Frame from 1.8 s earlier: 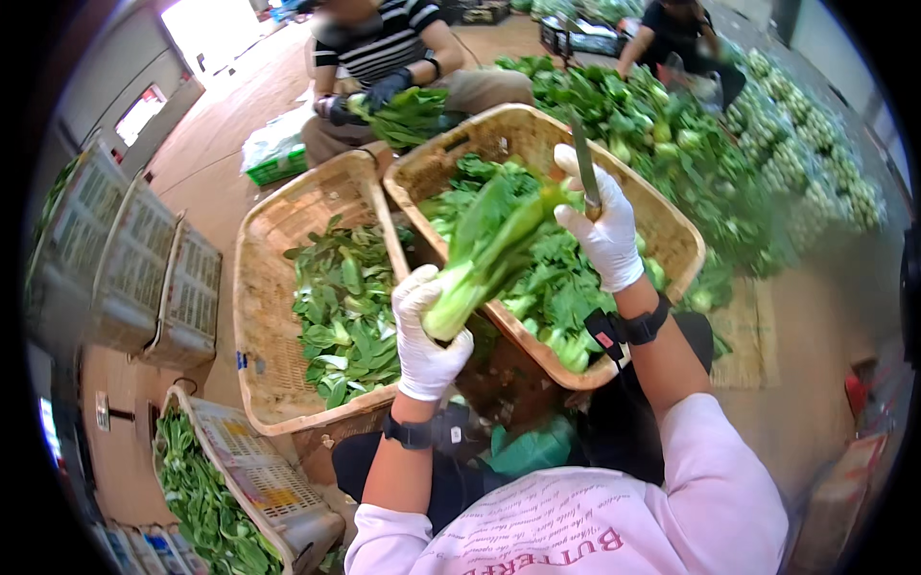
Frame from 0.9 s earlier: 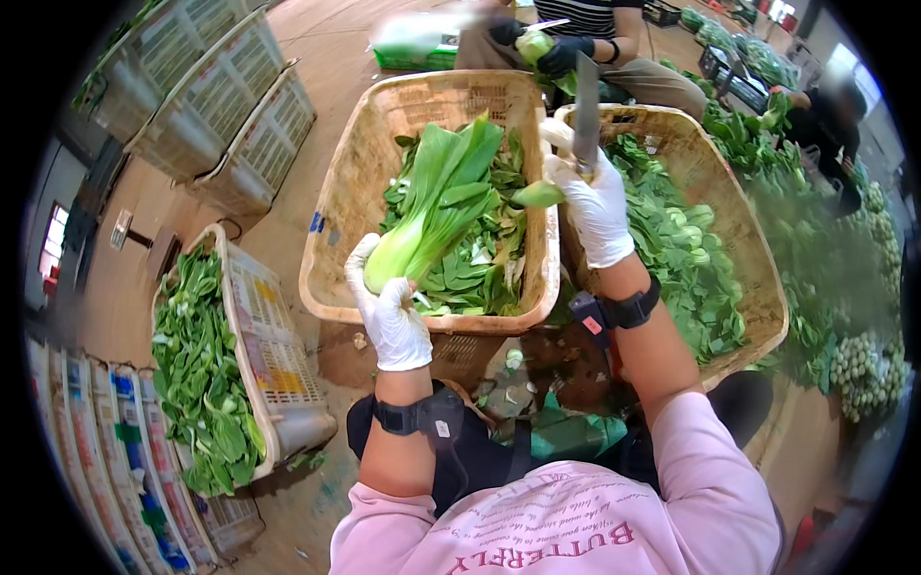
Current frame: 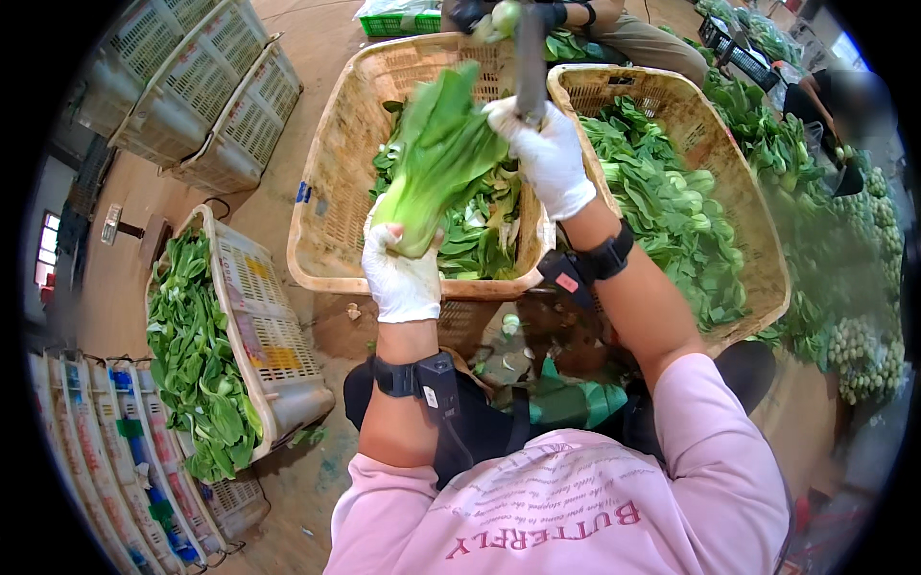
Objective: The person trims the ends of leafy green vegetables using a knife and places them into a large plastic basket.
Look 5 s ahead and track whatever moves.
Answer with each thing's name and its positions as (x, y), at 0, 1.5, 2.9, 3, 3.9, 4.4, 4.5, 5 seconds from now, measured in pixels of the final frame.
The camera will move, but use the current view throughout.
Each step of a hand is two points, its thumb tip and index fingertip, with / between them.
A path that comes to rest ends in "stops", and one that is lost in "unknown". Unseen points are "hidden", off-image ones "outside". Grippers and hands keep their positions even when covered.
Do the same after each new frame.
knife with wooden handle: (531, 79) (563, 61) (844, 237) (835, 219) (821, 263) (770, 189) (740, 219) (477, 214)
bok choy head: (436, 161) (458, 144) (847, 195) hidden hidden hidden hidden hidden
small bok choy head: hidden hidden hidden hidden (674, 203) (672, 185) (647, 182) (472, 200)
left hand: (388, 222)/(388, 191) (441, 204)/(451, 178) (625, 226)/(621, 212) (619, 219)/(611, 205) (680, 229)/(680, 204) (684, 205)/(675, 163) (654, 202)/(649, 154) (502, 223)/(465, 187)
right hand: (493, 118)/(494, 111) (525, 100)/(530, 80) (856, 209)/(847, 215) (841, 202)/(833, 200) (820, 255)/(813, 244) (759, 219)/(759, 206) (731, 218)/(736, 201) (522, 229)/(517, 209)

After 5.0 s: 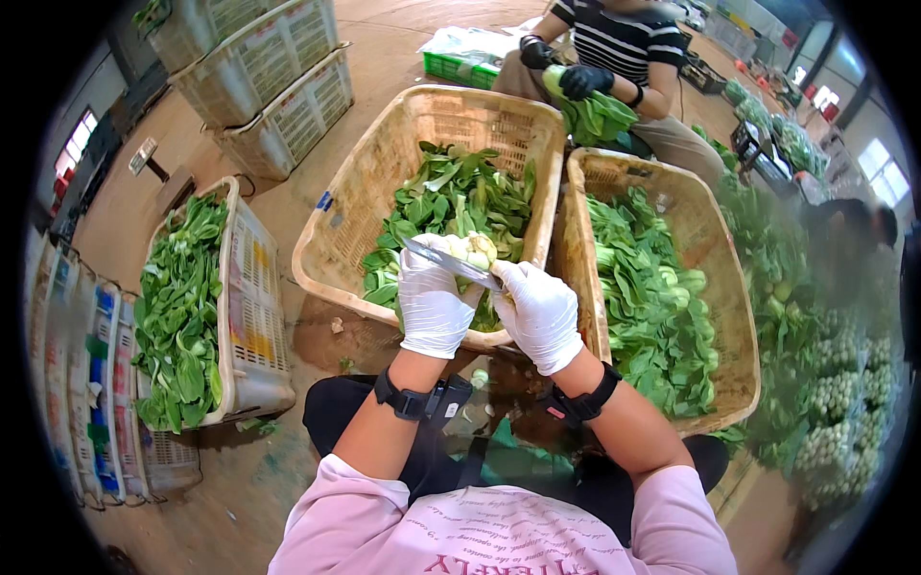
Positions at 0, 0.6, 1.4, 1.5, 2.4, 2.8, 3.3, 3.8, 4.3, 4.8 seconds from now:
knife with wooden handle: (463, 269) (473, 250) (484, 227) (488, 233) (548, 240) (536, 250) (558, 258) (560, 285) (610, 326) (755, 331)
small bok choy head: (463, 256) (407, 262) (478, 322) (487, 329) (519, 291) (490, 307) (500, 304) (501, 285) (537, 339) hidden
left hand: (485, 283)/(460, 243) (414, 274)/(389, 246) (464, 294)/(470, 276) (465, 299)/(472, 282) (471, 323)/(448, 234) (485, 336)/(483, 273) (466, 309)/(475, 297) (487, 310)/(458, 238) (398, 265)/(406, 257) (511, 291)/(514, 279)
right hand: (499, 291)/(498, 273) (490, 267)/(493, 261) (471, 289)/(465, 255) (477, 294)/(471, 264) (533, 253)/(521, 250) (508, 269)/(503, 264) (521, 268)/(522, 264) (546, 274)/(540, 268) (593, 332)/(588, 322) (751, 325)/(745, 314)

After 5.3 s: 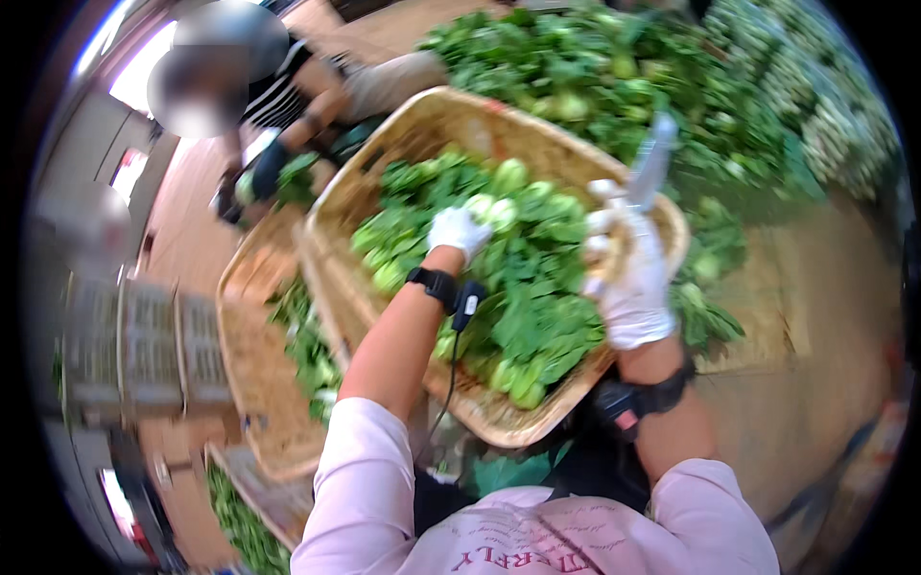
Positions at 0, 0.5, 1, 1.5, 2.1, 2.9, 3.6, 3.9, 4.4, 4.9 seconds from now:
knife with wooden handle: (638, 194) (557, 191) (440, 267) (282, 451) (309, 372) (232, 381) (274, 447) (314, 389) (331, 415) (323, 427)
bok choy head: (475, 223) (467, 243) (344, 381) (277, 440) (267, 470) (268, 486) (273, 473) (265, 496) (287, 410) (280, 428)
left hand: (490, 226)/(466, 221) (476, 243)/(452, 217) (310, 368)/(319, 321) (299, 443)/(255, 440) (285, 470)/(247, 470) (290, 489)/(244, 481) (289, 466)/(250, 472) (282, 482)/(239, 499) (290, 472)/(242, 470) (305, 463)/(285, 456)
right hand: (617, 200)/(598, 193) (531, 211)/(517, 206) (439, 318)/(431, 299) (302, 443)/(291, 441) (324, 384)/(330, 373) (251, 387)/(232, 376) (287, 442)/(283, 441) (324, 407)/(333, 397) (323, 407)/(316, 414) (322, 450)/(322, 426)

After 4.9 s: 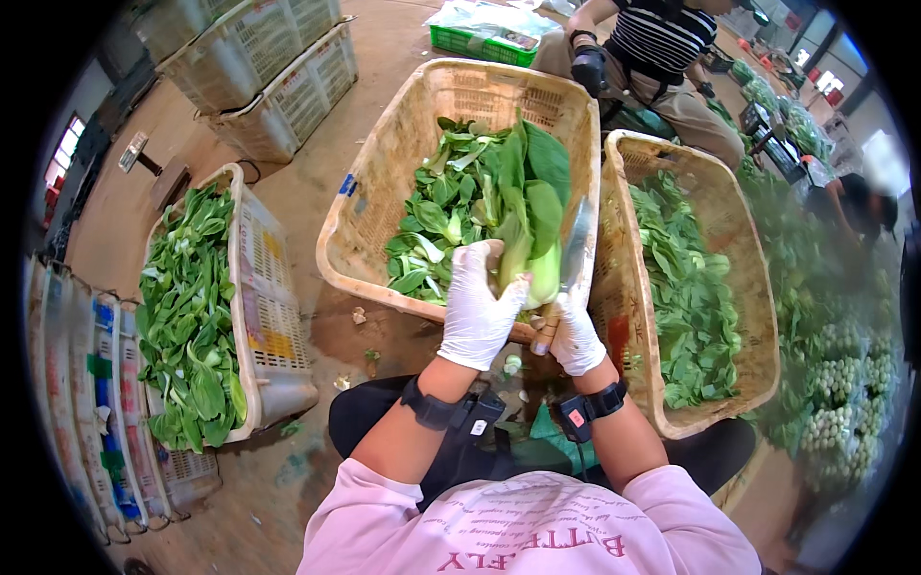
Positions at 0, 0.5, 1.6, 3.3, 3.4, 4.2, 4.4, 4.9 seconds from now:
knife with wooden handle: (568, 273) (576, 276) (597, 291) (764, 302) (760, 303) (797, 333) (795, 332) (785, 316)
bok choy head: (530, 223) (536, 218) (531, 237) (752, 164) (748, 162) hidden hidden hidden
left hand: (532, 282)/(499, 248) (527, 291)/(513, 255) (545, 290)/(525, 259) (714, 256)/(726, 246) (718, 256)/(733, 249) unknown
right hand: (547, 289)/(544, 266) (570, 269)/(550, 254) (546, 328)/(570, 272) (770, 319)/(742, 311) (768, 322)/(739, 319) (792, 334)/(781, 323) (793, 336)/(781, 325) (777, 323)/(768, 316)

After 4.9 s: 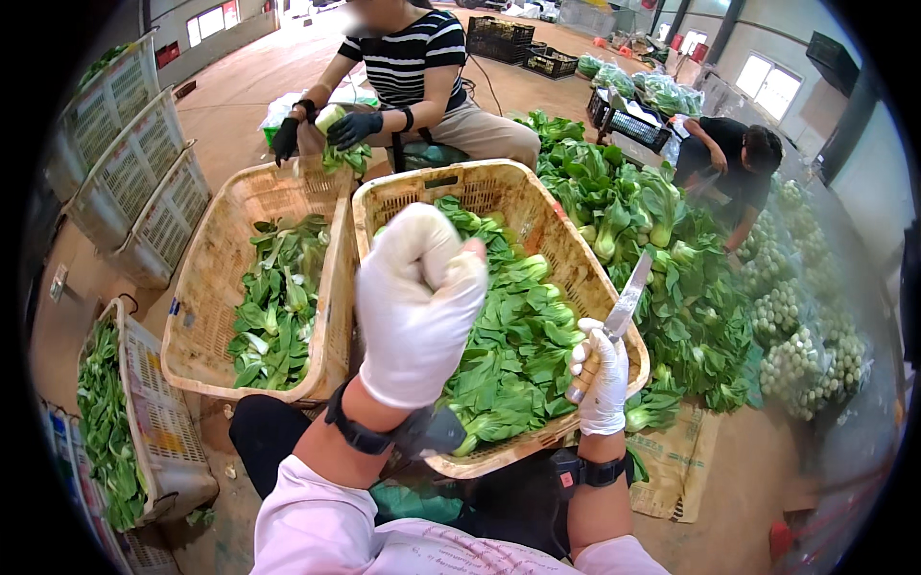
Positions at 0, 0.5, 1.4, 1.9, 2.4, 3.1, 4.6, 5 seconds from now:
knife with wooden handle: (614, 321) (689, 362) (684, 352) (595, 310) (364, 334) (296, 291) (232, 298) (251, 315)
large bok choy head: hidden (581, 347) (584, 341) (546, 310) (285, 329) (147, 328) (205, 376) (212, 393)
left hand: (460, 247)/(439, 260) (500, 334)/(494, 305) (577, 360)/(576, 331) (520, 341)/(506, 271) (339, 342)/(307, 288) (212, 339)/(182, 308) (228, 342)/(229, 319) (244, 377)/(247, 344)
right hand: (599, 332)/(589, 327) (690, 351)/(678, 342) (685, 347)/(672, 338) (559, 334)/(568, 316) (384, 351)/(379, 321) (306, 305)/(311, 302) (230, 343)/(233, 321) (251, 368)/(253, 338)

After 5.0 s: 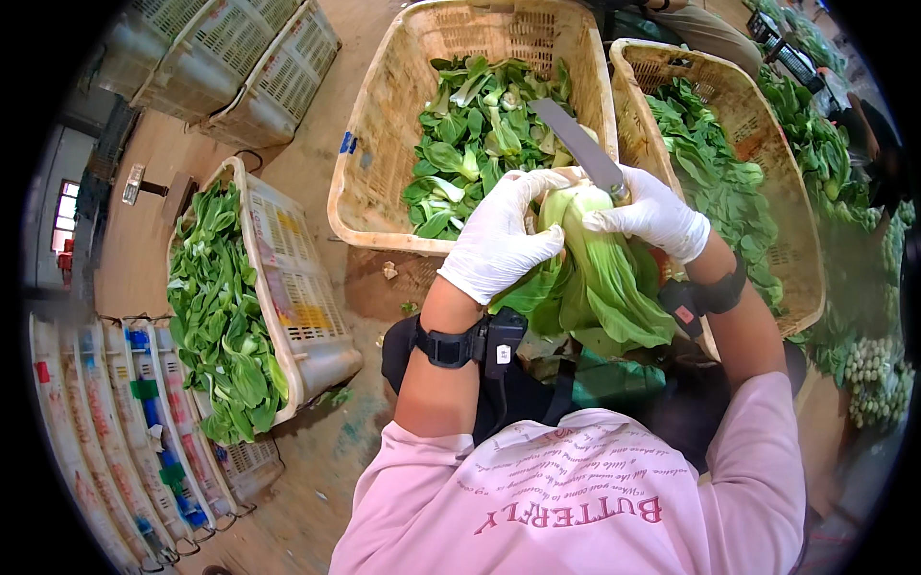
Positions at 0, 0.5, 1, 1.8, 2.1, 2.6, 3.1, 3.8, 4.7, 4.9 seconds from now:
knife with wooden handle: (584, 151) (646, 126) (593, 127) (589, 132) (622, 175) (614, 226) (743, 235) (826, 281) (852, 287) (853, 283)
large bok choy head: (590, 259) (600, 244) (543, 195) (470, 186) (538, 133) (528, 147) (685, 182) hidden hidden hidden
bok choy head: hidden hidden hidden hidden hidden hidden hidden (784, 239) (757, 228) (766, 215)
left hand: (555, 232)/(565, 187) (575, 206)/(574, 165) (576, 198)/(526, 151) (522, 206)/(520, 147) (528, 203)/(512, 138) (573, 211)/(567, 183) (601, 167)/(599, 135) (668, 185)/(665, 174) (750, 237)/(752, 209) (757, 224)/(754, 195)
right hand: (589, 221)/(566, 180) (642, 220)/(567, 141) (592, 156)/(604, 142) (585, 157)/(569, 164) (611, 180)/(590, 159) (599, 219)/(593, 179) (731, 256)/(735, 222) (842, 262)/(833, 247) (854, 281)/(846, 269) (853, 276)/(846, 265)

